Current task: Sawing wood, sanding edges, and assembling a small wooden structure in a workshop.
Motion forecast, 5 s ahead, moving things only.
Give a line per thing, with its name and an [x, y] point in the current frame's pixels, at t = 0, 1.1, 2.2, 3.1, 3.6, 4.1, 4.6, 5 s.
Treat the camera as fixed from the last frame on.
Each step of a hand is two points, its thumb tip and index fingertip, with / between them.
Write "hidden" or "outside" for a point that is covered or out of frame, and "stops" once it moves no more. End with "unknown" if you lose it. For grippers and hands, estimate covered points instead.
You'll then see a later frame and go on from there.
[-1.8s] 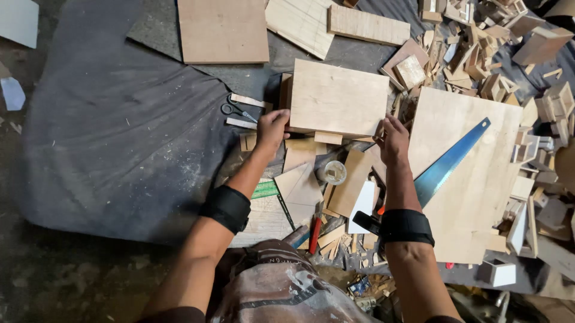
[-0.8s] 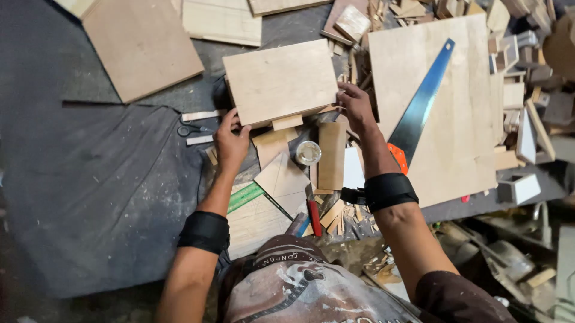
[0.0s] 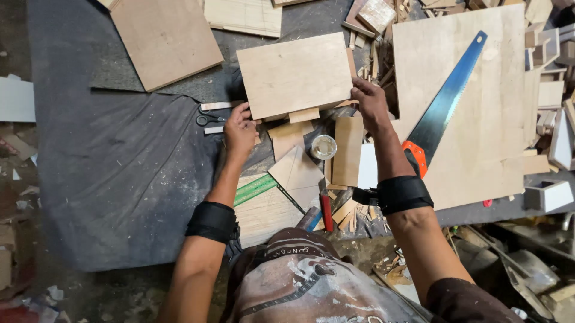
left hand: [253, 122]/[251, 104] [247, 115]/[245, 105] [251, 112]/[251, 102] [257, 111]/[256, 101] [260, 110]/[260, 101] [257, 107]/[258, 101] [151, 174]/[140, 166] [159, 183]/[133, 166]
right hand: [353, 88]/[349, 79] [347, 95]/[344, 83] [350, 92]/[347, 80] [355, 91]/[349, 78] [357, 91]/[355, 78] [363, 87]/[364, 75] [351, 120]/[352, 112] [268, 176]/[270, 176]

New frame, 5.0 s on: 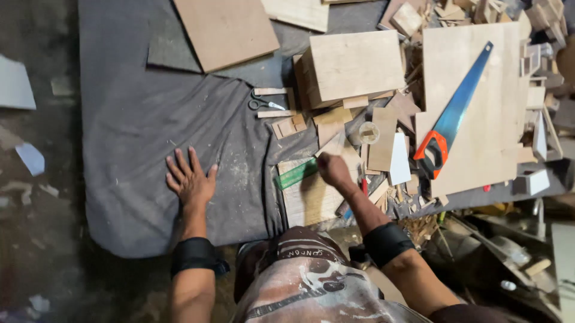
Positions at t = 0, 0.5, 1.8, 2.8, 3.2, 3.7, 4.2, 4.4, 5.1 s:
left hand: [215, 167]/[188, 149] [309, 196]/[308, 183] [320, 207]/[320, 202] [318, 99]/[317, 100] [321, 95]/[319, 93] [319, 97]/[316, 93] [324, 100]/[321, 94] stops
right hand: [319, 161]/[321, 161] [312, 199]/[304, 197] [332, 217]/[324, 199] [407, 74]/[408, 69] [401, 79]/[399, 73] stops

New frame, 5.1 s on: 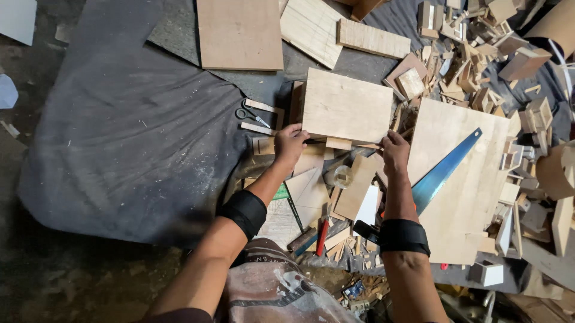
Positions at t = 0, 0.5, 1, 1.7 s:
left hand: [306, 131]/[305, 126] [312, 136]/[309, 127] [308, 136]/[305, 127] [271, 132]/[269, 126]

